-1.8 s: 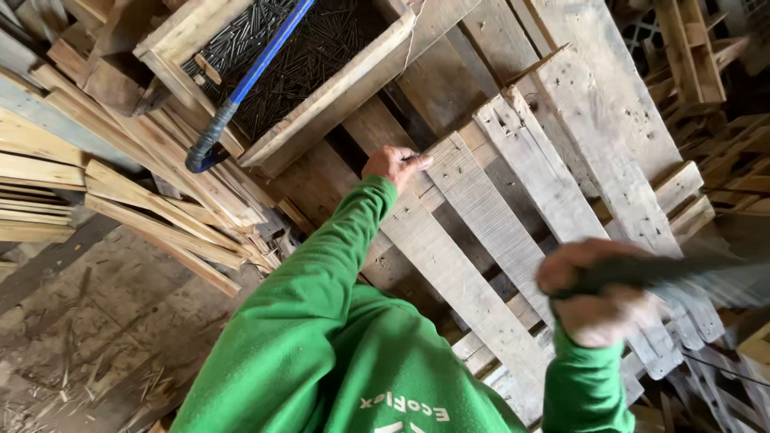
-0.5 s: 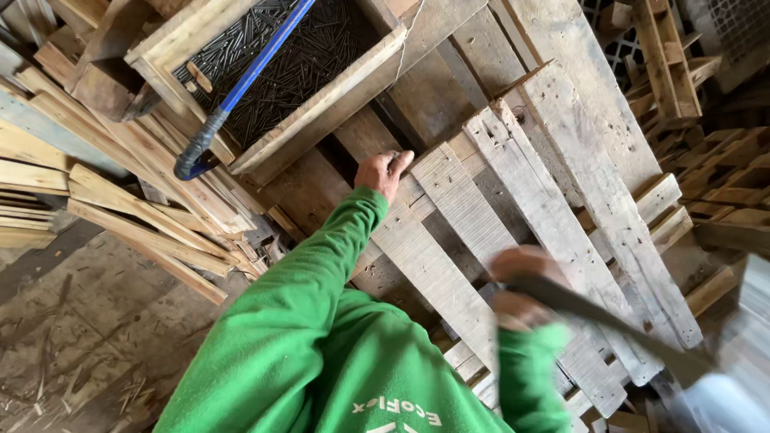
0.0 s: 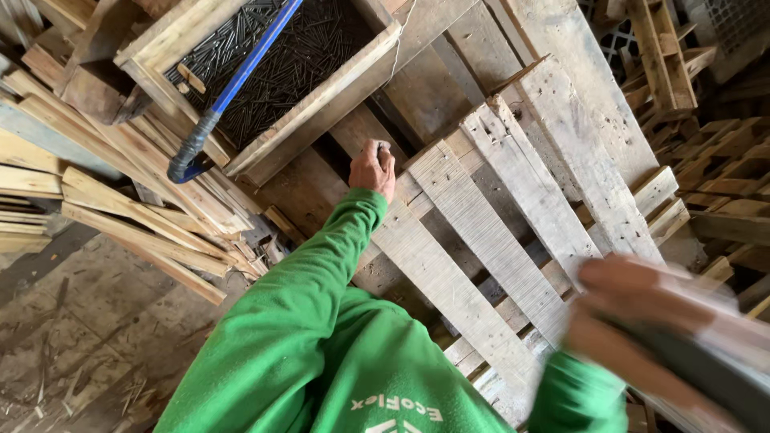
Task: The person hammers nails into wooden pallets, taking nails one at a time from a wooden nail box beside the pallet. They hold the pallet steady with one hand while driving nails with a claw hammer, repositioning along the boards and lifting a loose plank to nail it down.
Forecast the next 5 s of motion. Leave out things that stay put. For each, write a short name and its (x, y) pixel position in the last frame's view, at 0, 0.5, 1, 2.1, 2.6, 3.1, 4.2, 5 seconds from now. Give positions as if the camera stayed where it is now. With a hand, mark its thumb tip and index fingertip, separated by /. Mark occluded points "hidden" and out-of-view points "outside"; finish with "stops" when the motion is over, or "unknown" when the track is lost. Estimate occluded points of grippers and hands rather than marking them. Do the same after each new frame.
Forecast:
claw hammer: (710, 373) (674, 341) (492, 288) (441, 247) (430, 246) (492, 271) (578, 351) (441, 305)
small bunch of nails: (383, 153) (367, 153) (397, 165) (366, 151) (363, 150) (360, 148) (365, 163) (349, 155)
left hand: (387, 143)/(385, 146) (388, 142)/(387, 143) (420, 170)/(419, 163) (372, 146)/(363, 124) (376, 142)/(362, 124) (371, 138)/(364, 122) (369, 148)/(365, 144) (353, 135)/(362, 151)
right hand: (611, 303)/(579, 281) (572, 313)/(546, 277) (452, 320)/(443, 316) (460, 268)/(444, 279) (447, 263)/(434, 276) (467, 277)/(452, 289) (518, 370)/(483, 345) (413, 332)/(411, 332)

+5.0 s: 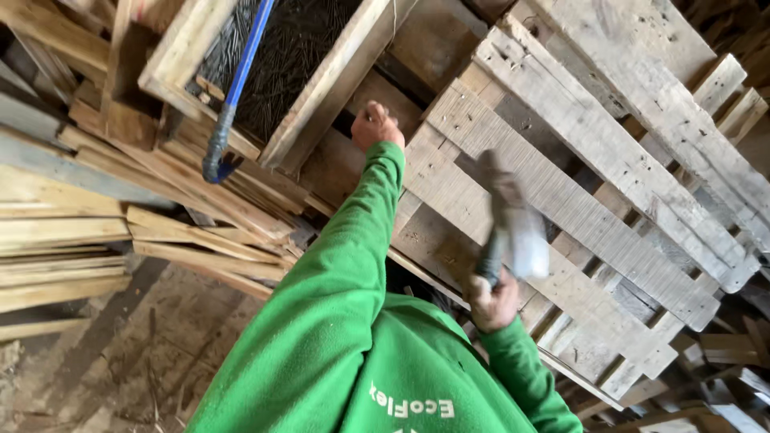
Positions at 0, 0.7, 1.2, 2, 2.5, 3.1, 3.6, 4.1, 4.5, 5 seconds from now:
claw hammer: (497, 241) (437, 246) (423, 246) (406, 250) (439, 242) (471, 234) (499, 218) (455, 232) (451, 228) (441, 232)
small bunch of nails: (371, 114) (360, 164) (380, 199) (374, 209) (404, 142) (397, 148) (394, 148) (372, 159) stops
left hand: (370, 92)/(382, 107) (357, 145)/(362, 136) (378, 188)/(386, 183) (368, 189)/(377, 201) (416, 144)/(412, 137) (417, 152)/(416, 144) (410, 148)/(409, 138) (395, 159)/(392, 155) (395, 161)/(392, 156) (393, 154)/(390, 150)
right hand: (473, 272)/(471, 275) (432, 278)/(428, 294) (413, 280)/(412, 287) (404, 292)/(403, 295) (436, 278)/(432, 290) (463, 279)/(453, 286) (483, 255)/(469, 274) (448, 265)/(442, 282) (443, 265)/(437, 281) (436, 269)/(434, 279)

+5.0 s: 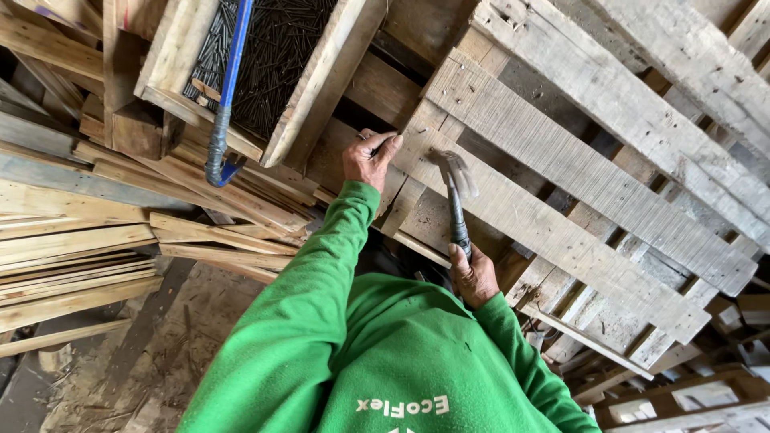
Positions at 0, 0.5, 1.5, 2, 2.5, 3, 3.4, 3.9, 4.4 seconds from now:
claw hammer: (456, 210) (610, 208) (524, 142) (459, 163) (481, 171) (472, 214) (465, 216) (446, 199) (456, 192)
small bunch of nails: (374, 143) hidden hidden hidden hidden (368, 150) (375, 139) (382, 143) (334, 128)
left hand: (398, 133)/(395, 129) (382, 107)/(368, 100) (375, 104)/(365, 104) (365, 96)/(364, 104) (346, 130)/(357, 126) (358, 144)/(371, 146) (395, 136)/(390, 132) (399, 138)/(397, 131) (343, 125)/(329, 108)
right hand: (454, 249)/(452, 260) (550, 274)/(535, 267) (514, 204)/(501, 221) (470, 211)/(470, 218) (490, 212)/(484, 231) (478, 253)/(478, 268) (467, 250)/(465, 258) (456, 235)/(456, 249) (468, 224)/(469, 234)

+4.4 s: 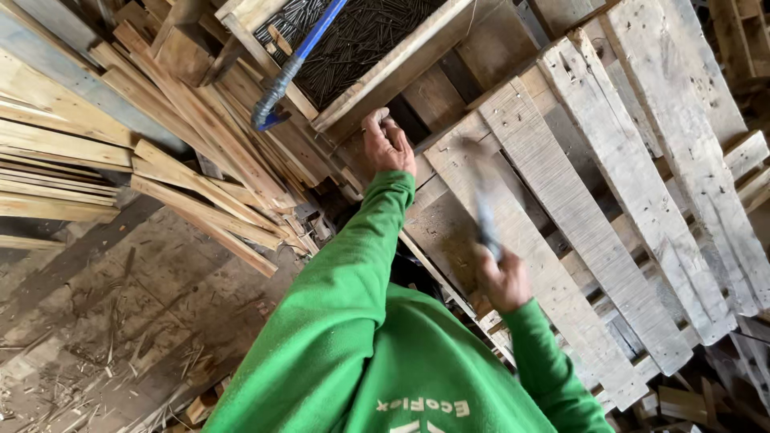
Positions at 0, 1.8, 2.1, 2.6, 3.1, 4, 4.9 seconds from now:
claw hammer: (484, 216) (714, 235) (475, 204) (526, 217) (592, 161) (563, 157) (577, 170)
small bunch of nails: (384, 125) (384, 122) (378, 119) (375, 126) (483, 87) (562, 28) (563, 29)
left hand: (392, 126)/(387, 106) (388, 117)/(382, 105) (382, 116)/(383, 111) (375, 117)/(377, 109) (488, 89)/(490, 80) (586, 34)/(582, 30) (575, 38)/(574, 34)
right hand: (488, 248)/(482, 259) (641, 259)/(611, 244) (485, 237)/(470, 239) (518, 260)/(502, 270) (583, 186)/(565, 210) (555, 181)/(539, 195) (561, 188)/(543, 204)

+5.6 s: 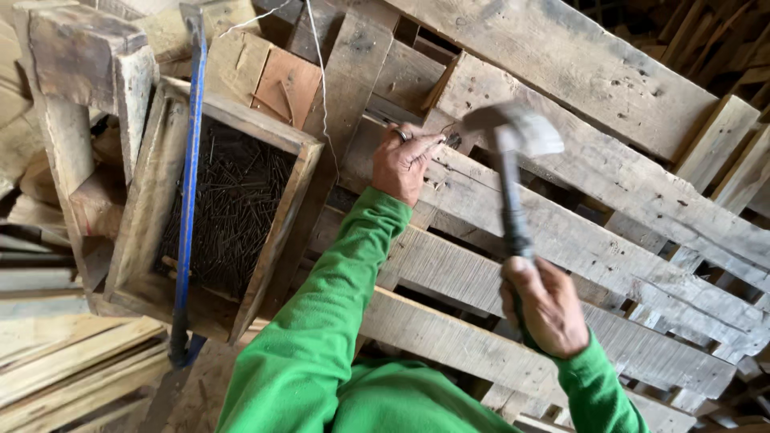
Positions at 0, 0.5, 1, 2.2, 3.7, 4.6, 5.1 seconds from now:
claw hammer: (511, 204) (542, 188) (543, 186) (476, 229) (468, 266) (630, 194) (457, 275)
small bunch of nails: hidden hidden hidden hidden (207, 188) (399, 164) (374, 217)
left hand: (430, 142)/(431, 126) (410, 121)/(409, 123) (409, 119)/(409, 118) (276, 151)/(245, 133) (194, 180)/(208, 174) (390, 157)/(404, 159) (375, 200)/(384, 196)
right hand: (519, 265)/(506, 277) (547, 259)/(536, 284) (561, 260)/(541, 274) (472, 283)/(467, 297) (454, 306)/(456, 315) (549, 224)/(541, 228) (457, 315)/(453, 319)

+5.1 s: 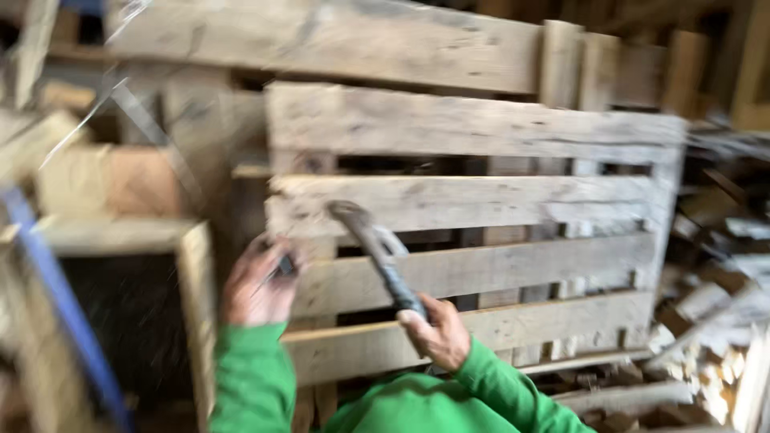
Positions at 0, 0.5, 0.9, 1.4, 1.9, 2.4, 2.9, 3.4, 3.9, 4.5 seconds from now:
claw hammer: (390, 274) (408, 252) (389, 251) (397, 265) (399, 272) (373, 252) (356, 249) (365, 231) (413, 178) (545, 219)
small bunch of nails: (277, 267) (268, 230) (259, 243) (280, 223) (269, 222) (258, 223) (257, 223) (241, 232) (214, 240) (210, 240)
left hand: (270, 251)/(277, 244) (265, 223)/(272, 223) (258, 246)/(258, 236) (292, 217)/(283, 210) (283, 214)/(274, 206) (270, 212)/(261, 205) (276, 211)/(268, 203) (253, 225)/(241, 209) (209, 234)/(193, 223) (208, 231)/(196, 222)
right hand: (403, 310)/(404, 314) (416, 293)/(419, 296) (408, 294)/(412, 302) (408, 302)/(413, 310) (407, 338)/(403, 330) (387, 316)/(387, 309) (375, 298)/(385, 296) (388, 287)/(391, 293) (424, 259)/(420, 266) (484, 251)/(452, 252)

